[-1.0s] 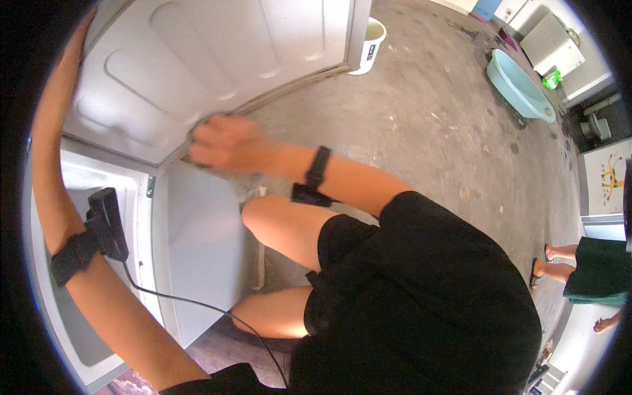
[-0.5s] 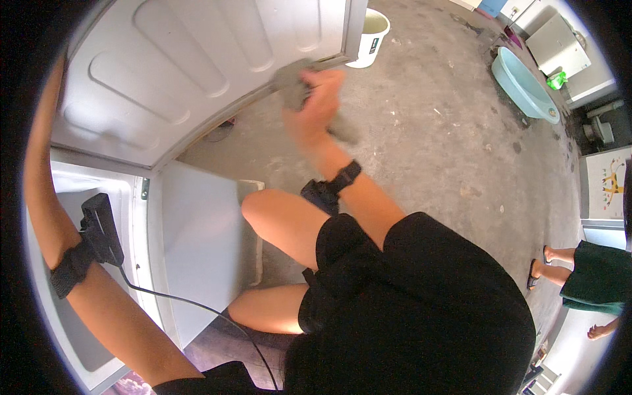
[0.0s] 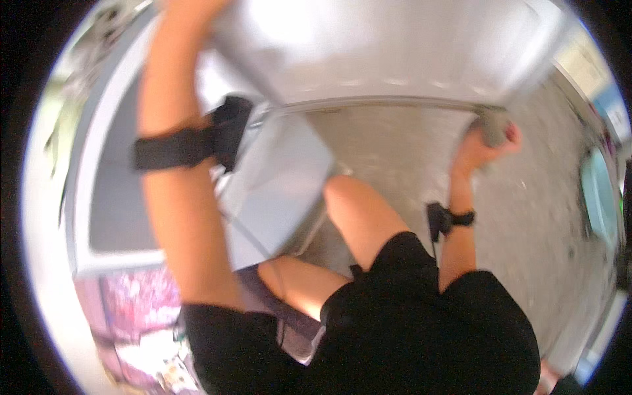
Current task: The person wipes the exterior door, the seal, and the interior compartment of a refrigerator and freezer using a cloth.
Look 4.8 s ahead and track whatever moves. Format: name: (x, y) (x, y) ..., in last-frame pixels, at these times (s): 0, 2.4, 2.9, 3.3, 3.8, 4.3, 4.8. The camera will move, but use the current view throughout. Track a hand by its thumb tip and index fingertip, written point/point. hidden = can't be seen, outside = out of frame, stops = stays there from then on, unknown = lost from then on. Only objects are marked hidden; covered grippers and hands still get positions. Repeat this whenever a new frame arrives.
dark grey-green cloth: (492, 126) (500, 141) (396, 107) (311, 130) (315, 136) outside (326, 25)
right hand: (480, 115)/(502, 118) (492, 119)/(512, 128) (402, 104)/(404, 91) (297, 93)/(293, 92) (298, 107)/(295, 107) unknown

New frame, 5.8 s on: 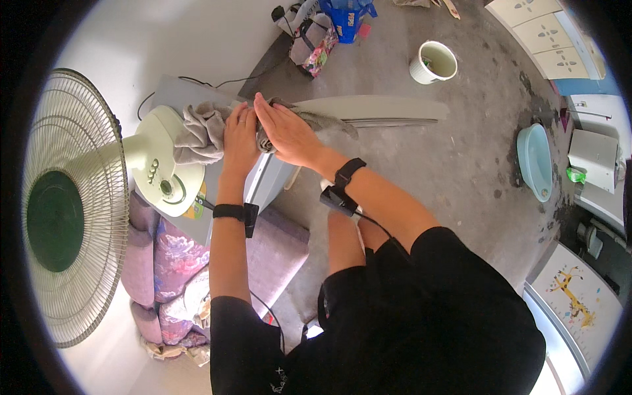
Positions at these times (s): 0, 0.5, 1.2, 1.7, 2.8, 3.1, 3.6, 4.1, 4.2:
dark grey-green cloth: (316, 124) (314, 123) (269, 130) (332, 132) (423, 131) (433, 125) (413, 133) (428, 177) (397, 159)
left hand: (262, 130)/(258, 106) (274, 135)/(256, 99) (273, 136)/(250, 99) (272, 139)/(262, 106) (266, 139)/(256, 114) (267, 136)/(257, 112) (273, 134)/(263, 107) (282, 118)/(275, 100) (277, 115)/(266, 99)
right hand: (278, 138)/(260, 104) (297, 143)/(273, 118) (280, 132)/(260, 106) (337, 138)/(322, 113) (427, 134)/(428, 105) (428, 132)/(432, 103) (395, 147)/(392, 126) (437, 169)/(455, 174) (398, 154)/(412, 152)

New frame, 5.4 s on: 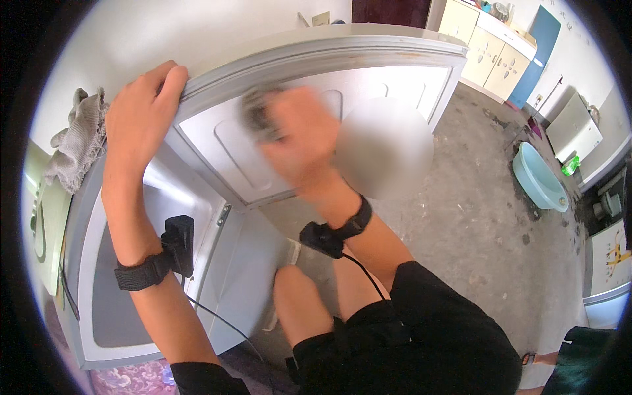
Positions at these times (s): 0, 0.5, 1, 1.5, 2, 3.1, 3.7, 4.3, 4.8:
dark grey-green cloth: (261, 113) (338, 94) (234, 172) (251, 181) (235, 230) (223, 248) (225, 222) (187, 313) (201, 305)
grey lower refrigerator door: (242, 276) (242, 276) (242, 276) (242, 276) (242, 276) (230, 314) (232, 314) (230, 279) (230, 279)
left hand: (173, 71)/(167, 87) (163, 78)/(165, 77) (161, 87)/(162, 83) (165, 73)/(164, 82) (159, 86)/(164, 61) (206, 310)/(199, 299) (216, 296)/(206, 293) (190, 359)/(191, 363) (191, 348)/(190, 353)
right hand: (282, 125)/(284, 99) (310, 101)/(324, 89) (258, 171)/(244, 161) (256, 188)/(245, 177) (253, 218)/(235, 214) (193, 266)/(198, 248) (197, 236)/(206, 213) (193, 352)/(177, 336) (206, 322)/(196, 303)

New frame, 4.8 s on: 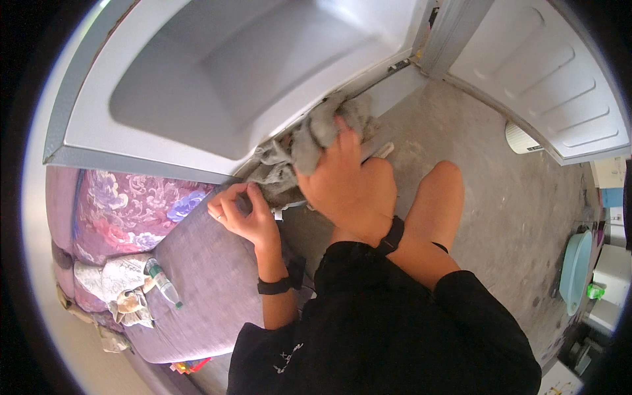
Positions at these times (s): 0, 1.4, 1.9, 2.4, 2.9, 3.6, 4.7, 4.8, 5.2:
dark grey-green cloth: (311, 138) (173, 150) (215, 175) (369, 74) (386, 15) (396, 37) (408, 132) (416, 150) (414, 163)
left hand: (250, 184)/(245, 190) (150, 176)/(123, 173) (207, 174)/(162, 176) (298, 182)/(286, 164) (309, 47)/(308, 35) (377, 11)/outside (421, 87)/(409, 83) (420, 109)/(407, 99) (421, 191)/(408, 127)
right hand: (299, 162)/(306, 132) (198, 192)/(186, 172) (235, 207)/(215, 185) (349, 75)/(356, 64) (356, 38)/(371, 39) (365, 72)/(374, 77) (399, 141)/(404, 127) (408, 153)/(414, 139) (418, 171)/(414, 147)

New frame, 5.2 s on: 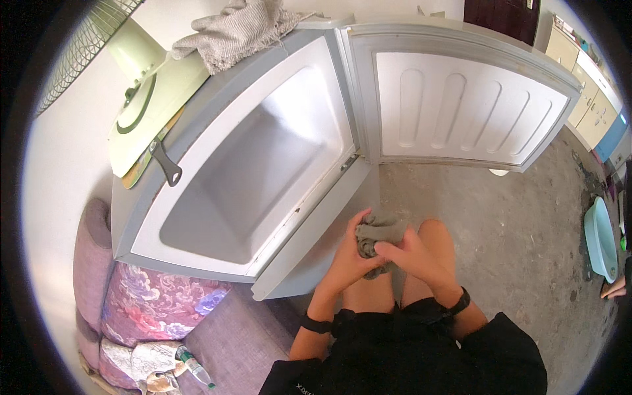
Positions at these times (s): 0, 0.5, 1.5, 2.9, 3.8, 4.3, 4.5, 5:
dark grey-green cloth: (378, 237) (196, 306) (102, 180) (113, 202) stops
light grey knitted towel: (240, 33) (240, 33) (385, 94) (386, 266) (253, 252) (317, 212) (301, 231) (295, 226)
left hand: (390, 257)/(367, 210) (162, 318)/(148, 308) (94, 182)/(88, 161) (339, 281)/(340, 266) (260, 287)/(260, 274) (282, 263)/(278, 251) (261, 284)/(258, 278) (268, 278)/(269, 262)
right hand: (377, 244)/(372, 226) (272, 9)/outside (420, 123)/(417, 106) (425, 228)/(414, 222) (265, 266)/(261, 253) (269, 208)/(276, 203) (251, 244)/(254, 240) (247, 228)/(249, 226)

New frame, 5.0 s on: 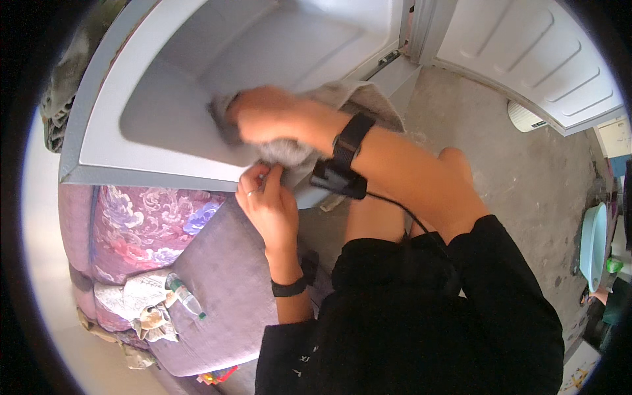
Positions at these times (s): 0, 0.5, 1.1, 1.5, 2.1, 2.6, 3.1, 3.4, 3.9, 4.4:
light grey knitted towel: (311, 123) (307, 138) (326, 142) (340, 125) (316, 142) (336, 133) (343, 99) (347, 93) (321, 76) (345, 44)
left hand: (272, 188)/(274, 167) (267, 191)/(273, 172) (269, 195)/(269, 182) (307, 177)/(317, 151) (254, 209)/(250, 188) (291, 173)/(300, 154) (303, 117)/(297, 100) (305, 107)/(289, 92) (294, 100)/(279, 94) (289, 96)/(277, 78)
right hand: (249, 125)/(251, 123) (285, 106)/(283, 96) (263, 165)/(270, 166) (327, 64)/(332, 70) (255, 161)/(252, 156) (330, 91)/(327, 78) (308, 67)/(319, 65) (322, 53)/(340, 48) (274, 75)/(277, 71) (268, 31)/(277, 30)

